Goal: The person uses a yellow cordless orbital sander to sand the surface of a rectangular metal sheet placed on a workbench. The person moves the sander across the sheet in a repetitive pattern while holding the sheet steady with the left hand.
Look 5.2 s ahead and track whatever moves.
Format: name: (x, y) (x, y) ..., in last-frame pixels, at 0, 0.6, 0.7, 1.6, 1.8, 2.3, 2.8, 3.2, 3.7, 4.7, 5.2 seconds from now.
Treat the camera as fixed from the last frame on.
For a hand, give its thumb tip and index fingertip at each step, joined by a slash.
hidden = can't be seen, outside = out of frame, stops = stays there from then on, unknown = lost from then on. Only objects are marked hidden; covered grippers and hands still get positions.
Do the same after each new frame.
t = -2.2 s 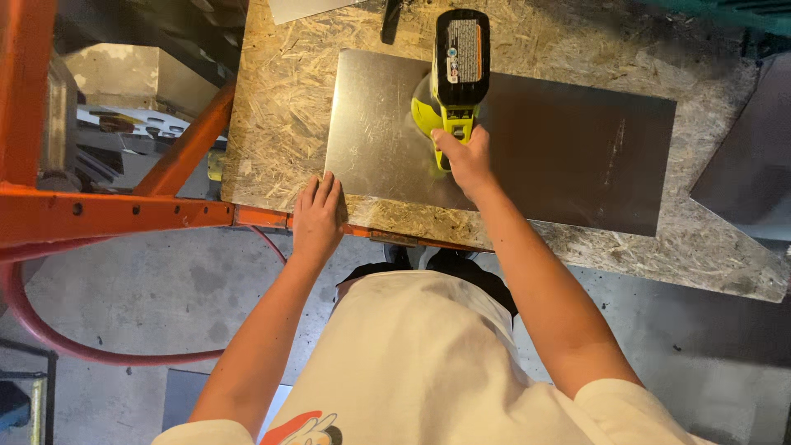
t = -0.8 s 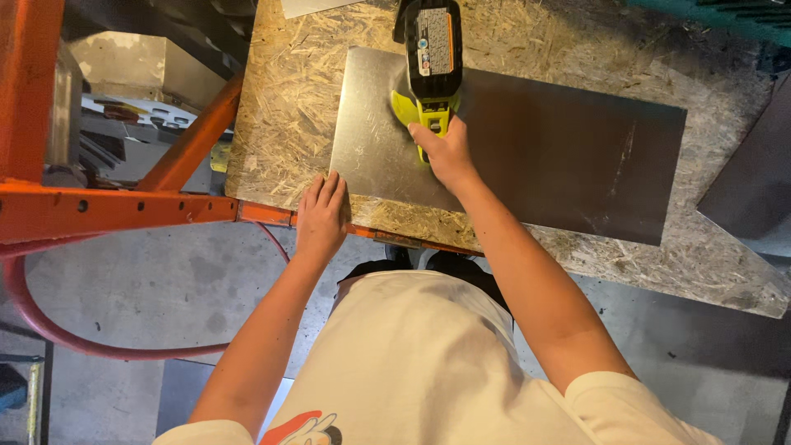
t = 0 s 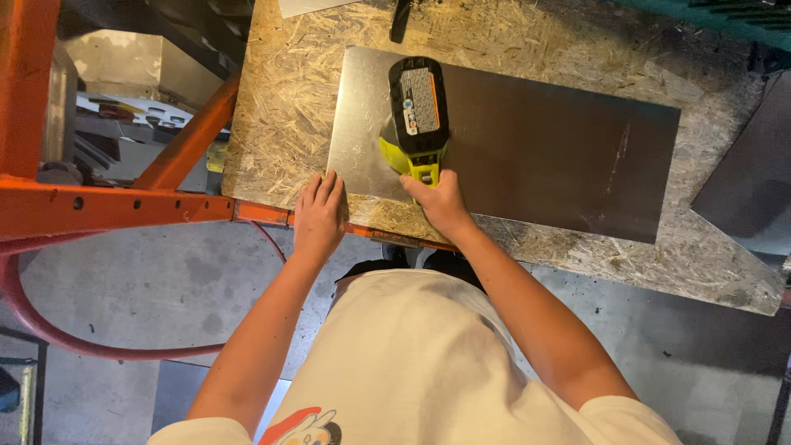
yellow cordless orbital sander: (417, 131) (400, 151) (400, 149) (388, 83) (383, 68) (371, 56) (366, 84) (366, 103) (362, 127) (401, 134) (421, 104)
left hand: (339, 206)/(342, 181) (339, 207)/(342, 180) (339, 208)/(342, 180) (340, 208)/(342, 179) (340, 209)/(342, 180) (340, 209)/(342, 180) (343, 207)/(341, 181) (337, 212)/(335, 192) (321, 210)/(319, 193) (353, 210)/(352, 175) (356, 209)/(353, 178)
right hand: (401, 183)/(407, 189) (394, 205)/(396, 207) (394, 200)/(394, 198) (370, 132)/(377, 134) (365, 118)/(372, 118) (352, 106)/(365, 104) (351, 133)/(363, 137) (357, 156)/(363, 159) (351, 179)/(357, 187) (392, 185)/(394, 188) (407, 156)/(413, 159)

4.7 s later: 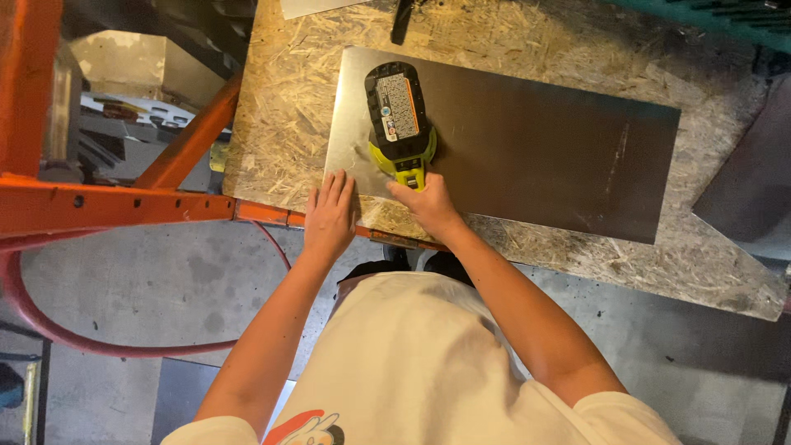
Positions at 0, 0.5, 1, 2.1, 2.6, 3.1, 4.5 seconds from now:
yellow cordless orbital sander: (400, 136) (421, 106) (433, 70) (438, 141) (449, 153) (473, 148) (502, 87)
right hand: (391, 186)/(393, 189) (407, 158)/(413, 161) (415, 118)/(419, 110) (427, 194)/(427, 184) (437, 205)/(436, 197) (453, 195)/(456, 188) (472, 124)/(480, 133)

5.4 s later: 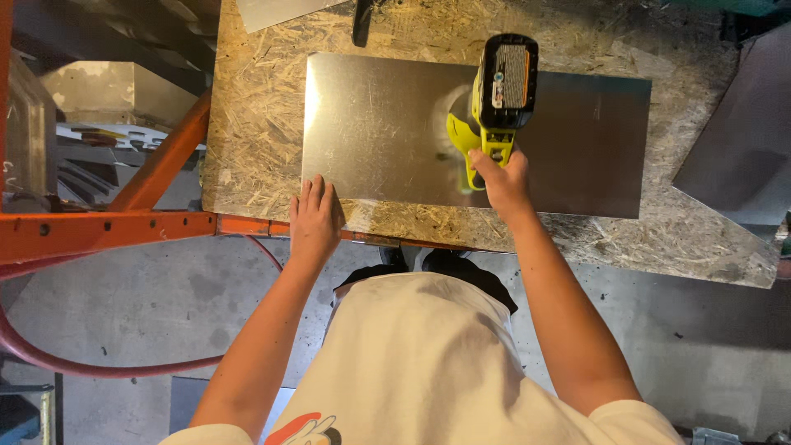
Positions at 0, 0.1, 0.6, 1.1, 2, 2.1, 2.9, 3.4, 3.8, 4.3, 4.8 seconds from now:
yellow cordless orbital sander: (496, 112) (495, 120) (492, 147) (498, 156) (535, 109) (540, 104) (556, 123) (544, 140) (525, 144) (528, 141) (536, 139)
right hand: (468, 150)/(477, 160) (465, 157)/(473, 164) (467, 186)/(471, 198) (475, 196)/(478, 202) (508, 142)/(516, 145) (510, 137)/(518, 138) (525, 155)/(532, 160) (514, 174)/(519, 187) (532, 167)/(500, 194) (525, 179)/(505, 187) (530, 180)/(515, 187)

